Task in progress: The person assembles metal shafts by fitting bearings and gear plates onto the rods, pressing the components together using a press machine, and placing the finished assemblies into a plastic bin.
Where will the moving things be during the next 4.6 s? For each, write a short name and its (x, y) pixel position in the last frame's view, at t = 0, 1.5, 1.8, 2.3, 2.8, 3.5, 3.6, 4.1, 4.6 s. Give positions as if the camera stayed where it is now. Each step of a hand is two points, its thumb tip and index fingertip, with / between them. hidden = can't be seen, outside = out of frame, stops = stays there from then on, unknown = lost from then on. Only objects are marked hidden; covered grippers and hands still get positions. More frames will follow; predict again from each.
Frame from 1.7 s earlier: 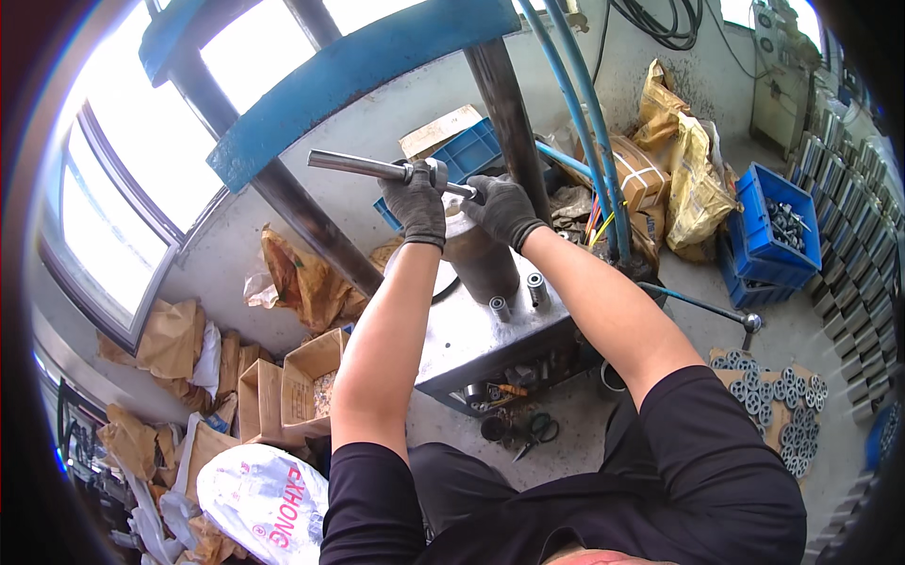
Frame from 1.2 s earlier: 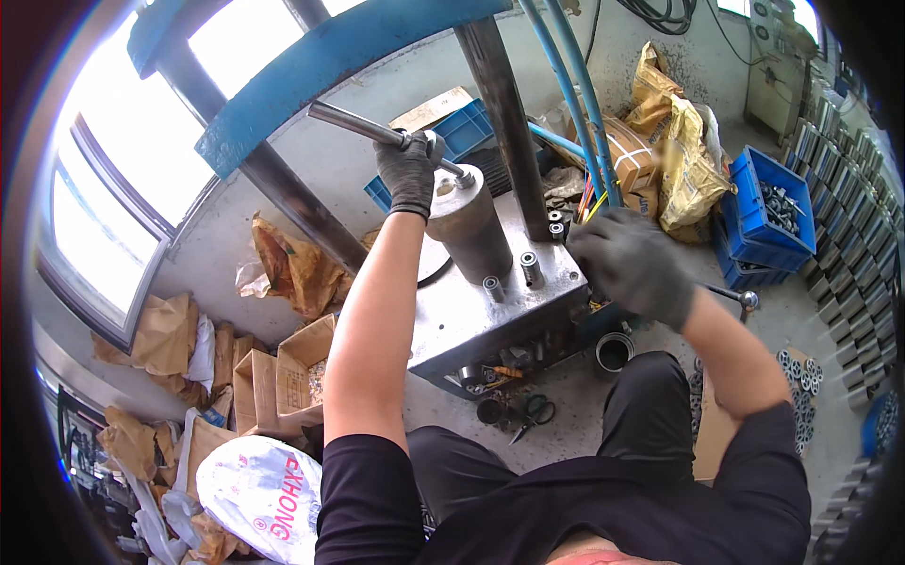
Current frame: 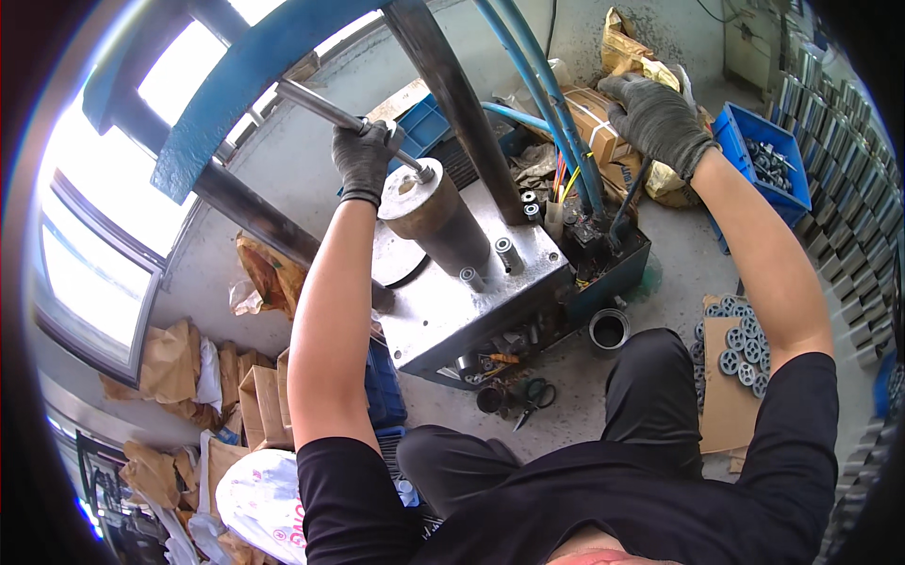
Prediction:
long steel sleeve tube: (320, 106) (350, 74) (353, 73) (352, 72) (354, 75) stops
blue press lever with steel ball knob: (636, 184) (656, 276) (656, 275) (646, 258) (632, 203) (651, 268) (658, 276) (653, 265) (653, 265)
left hand: (382, 122)/(366, 123) (404, 110)/(388, 110) (402, 112)/(387, 111) (403, 112)/(388, 111) (406, 115)/(385, 112) stops
right hand: (613, 98)/(609, 87) (702, 342)/(699, 333) (704, 334)/(696, 325) (695, 283)/(686, 268) (636, 127)/(624, 103) (694, 314)/(687, 302) (697, 332)/(692, 322) (694, 317)/(688, 305) (694, 320)/(687, 308)

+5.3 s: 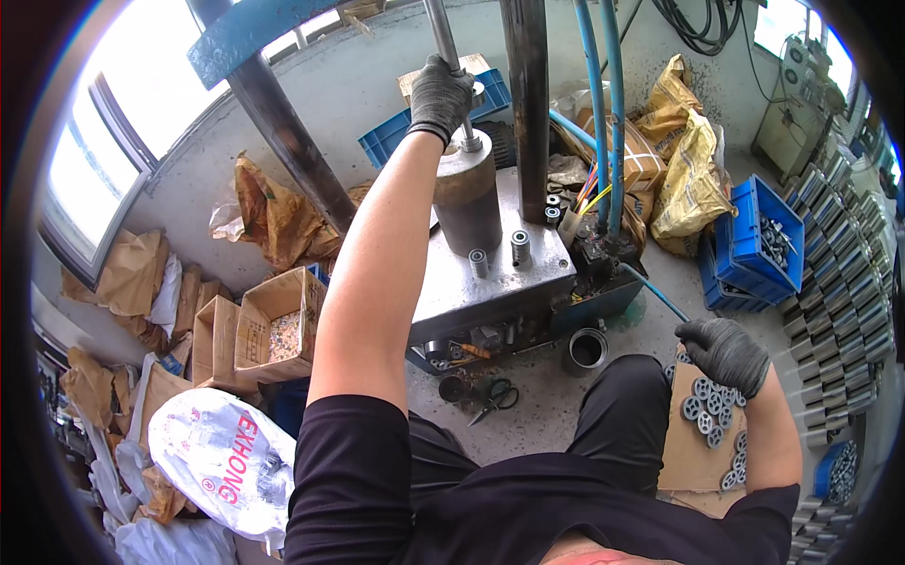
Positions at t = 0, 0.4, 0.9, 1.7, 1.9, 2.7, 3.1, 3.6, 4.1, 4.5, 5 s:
steel shaft assembly with gear and bearing: (461, 105) (462, 106) (460, 108) (464, 284) (471, 288) (556, 369) (717, 461) outside outside hidden hidden
long steel sleeve tube: (441, 28) (443, 31) (429, 30) (497, 313) (507, 321) (444, 261) stops
blue press lever with steel ball knob: (660, 297) (669, 288) (664, 220) (674, 256) (663, 285) (679, 290) stops
left hand: (477, 79)/(456, 74) (478, 83)/(455, 75) (475, 82)/(455, 74) (466, 278)/(487, 271) (484, 290)/(499, 282) (514, 346)/(519, 329) (525, 349)/(526, 335) (522, 368)/(525, 356) (530, 367)/(536, 356) (372, 352)/(370, 335) (385, 493)/(389, 493)
right hand: (690, 352)/(684, 341) (710, 297)/(705, 282) (681, 132)/(681, 123) (709, 210)/(709, 198) (696, 301)/(695, 285) (575, 372)/(564, 367) (730, 459)/(721, 447) outside outside (721, 398)/(721, 393) (581, 341)/(572, 333)

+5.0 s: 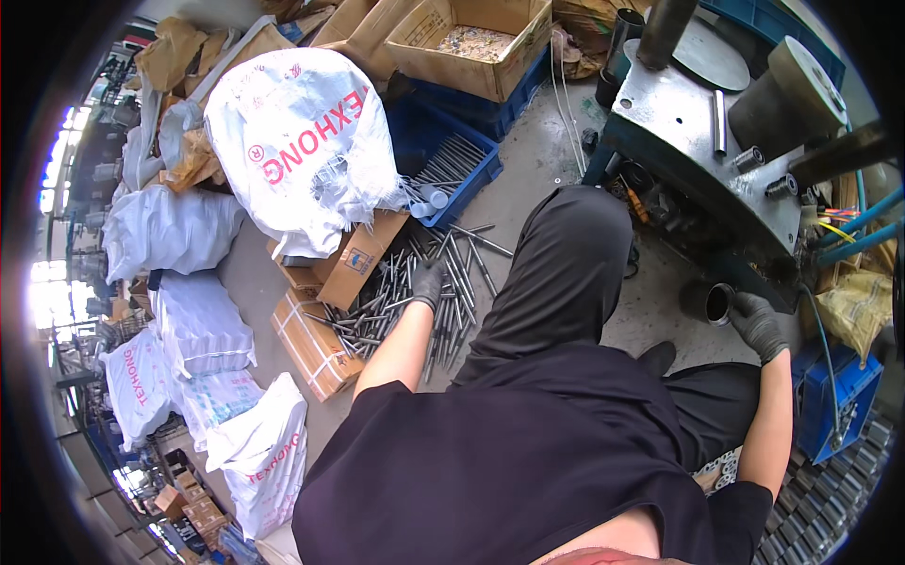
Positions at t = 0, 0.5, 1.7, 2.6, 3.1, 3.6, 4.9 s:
steel shaft rod: hidden (486, 243) (752, 185) (766, 209) (777, 226) (744, 404) (693, 485)
small steel bearing: hidden hidden hidden (802, 202) (767, 226) hidden hidden
left hand: (441, 258)/(442, 260) (502, 246)/(494, 241) (735, 194)/(742, 195) (744, 217)/(743, 207) (756, 235)/(759, 225) (737, 252)/(748, 244) (682, 251)/(689, 246)
right hand: (739, 301)/(738, 287) (738, 308)/(740, 299) (777, 195)/(784, 185) (809, 209)/(804, 197) (778, 219)/(764, 205) (763, 407)/(752, 403) (699, 473)/(692, 477)

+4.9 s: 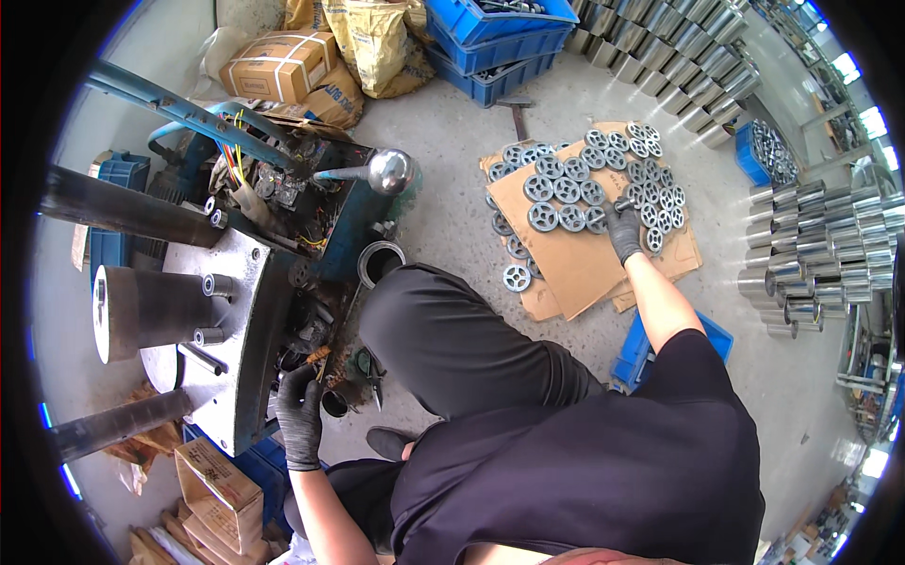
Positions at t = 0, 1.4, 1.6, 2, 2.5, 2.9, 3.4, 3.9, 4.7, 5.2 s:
long steel sleeve tube: (202, 357) (202, 357) (202, 357) (202, 357) (202, 357) (202, 357) (202, 357) (170, 349) hidden hidden
blue press lever with steel ball knob: (353, 172) (353, 172) (353, 172) (353, 172) (353, 172) (327, 180) (356, 151) (356, 155) (337, 172) (332, 176)
steel shaft rod: (622, 205) (570, 193) (575, 232) (538, 233) (269, 369) (277, 364) (256, 360) (249, 364) (79, 311) (80, 285)
small steel bearing: hidden hidden hidden hidden hidden (261, 363) (240, 358) (224, 359) (63, 304) (67, 281)
round metal gear plate: hidden (577, 219) (569, 266) (536, 237) (242, 357) (324, 365) (290, 360) (282, 365) (101, 314) (104, 288)
left hand: (314, 384)/(310, 371) (327, 393)/(321, 378) (331, 392)/(324, 375) (329, 392)/(317, 370) (289, 386)/(274, 350) (288, 356)/(299, 356) (258, 351)/(272, 351) (253, 354)/(258, 352) (84, 295)/(83, 297) (92, 271)/(92, 280)
right hand: (605, 203)/(613, 206) (574, 206)/(580, 205) (555, 263)/(560, 262) (515, 242)/(509, 224) (281, 389)/(269, 348) (295, 275)/(264, 236) (381, 179)/(368, 151) (368, 190)/(349, 157) (350, 211)/(323, 176) (360, 224)/(325, 194)

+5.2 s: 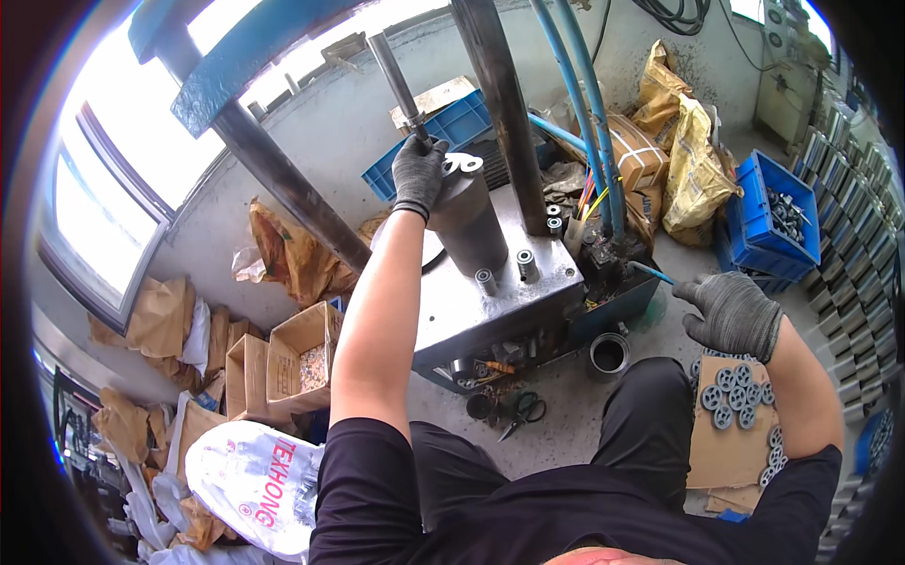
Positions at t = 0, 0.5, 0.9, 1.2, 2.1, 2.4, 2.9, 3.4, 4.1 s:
long steel sleeve tube: (393, 76) (397, 85) (400, 85) (405, 85) (407, 88) (407, 88) (407, 89) (412, 93) (415, 101)
blue press lever with steel ball knob: (662, 277) (675, 306) (672, 305) (673, 303) (673, 302) (674, 303) (672, 287) (674, 256) (675, 297)
left hand: (445, 145)/(435, 148) (445, 145)/(434, 140) (442, 136)/(400, 115) (435, 141)/(396, 110) (432, 140)/(396, 105) (432, 140)/(396, 106) (434, 141)/(396, 109) (434, 139)/(399, 113) (436, 136)/(415, 123)
right hand: (693, 322)/(682, 290) (700, 382)/(694, 368) (696, 375)/(694, 367) (696, 368)/(695, 358) (698, 368)/(697, 358) (702, 367)/(696, 354) (707, 312)/(701, 302) (700, 219)/(692, 208) (705, 357)/(697, 341)

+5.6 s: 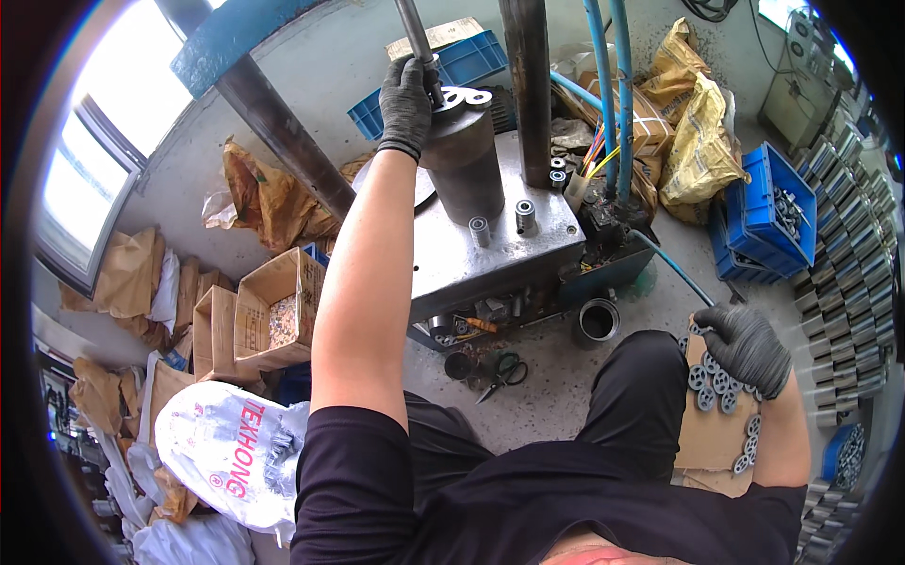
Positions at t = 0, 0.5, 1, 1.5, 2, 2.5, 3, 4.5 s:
blue press lever with steel ball knob: (677, 271) (679, 281) (677, 270) (677, 269) (675, 267) (674, 188) (676, 181) (702, 272)
small steel bearing: (427, 61) (430, 68) (430, 75) (433, 76) (432, 76) (432, 75) (430, 78) (425, 82)
left hand: (415, 62)/(427, 59) (421, 69)/(431, 63) (421, 77)/(434, 69) (422, 78)/(436, 71) (422, 77)/(436, 72) (423, 74)/(434, 67) (420, 69)/(420, 66) (530, 256)/(528, 239)
right hand: (711, 336)/(704, 321) (704, 358)/(705, 353) (712, 334)/(706, 318) (713, 337)/(705, 320) (718, 324)/(709, 305) (690, 82)/(693, 77) (668, 81)/(676, 62) (552, 284)/(544, 253)

